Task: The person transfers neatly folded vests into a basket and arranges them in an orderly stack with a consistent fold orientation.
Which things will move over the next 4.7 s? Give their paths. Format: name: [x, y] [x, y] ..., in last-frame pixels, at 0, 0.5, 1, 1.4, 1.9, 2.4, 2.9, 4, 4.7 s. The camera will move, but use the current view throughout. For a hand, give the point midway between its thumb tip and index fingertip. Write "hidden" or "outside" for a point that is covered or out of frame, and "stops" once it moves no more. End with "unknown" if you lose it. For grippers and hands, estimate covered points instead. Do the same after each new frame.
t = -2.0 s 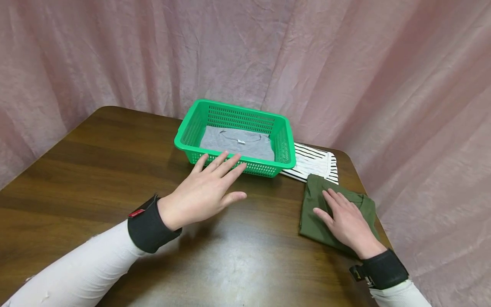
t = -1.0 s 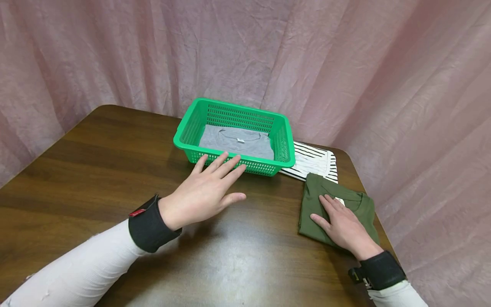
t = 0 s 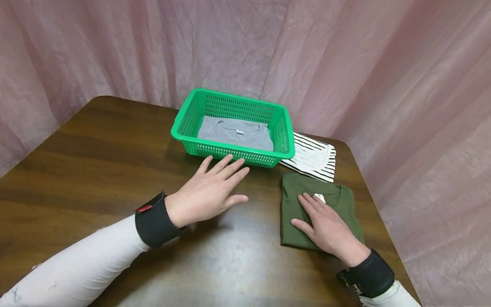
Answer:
folded olive green vest: [319, 212] [301, 214] [286, 212] [277, 210] [271, 209] [264, 208] [258, 208] stops
right hand: [293, 208] [275, 210] [259, 209] [251, 207] unknown

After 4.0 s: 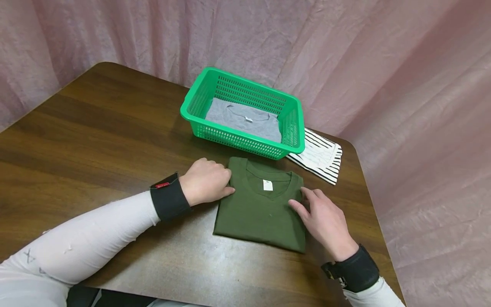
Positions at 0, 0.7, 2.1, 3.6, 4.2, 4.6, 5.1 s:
folded olive green vest: [262, 203] [262, 204] [248, 200] [242, 199] stops
left hand: [223, 189] [223, 189] [214, 182] stops
right hand: [293, 196] [294, 209] [278, 208] [272, 199] [274, 193] [271, 196] [269, 198]

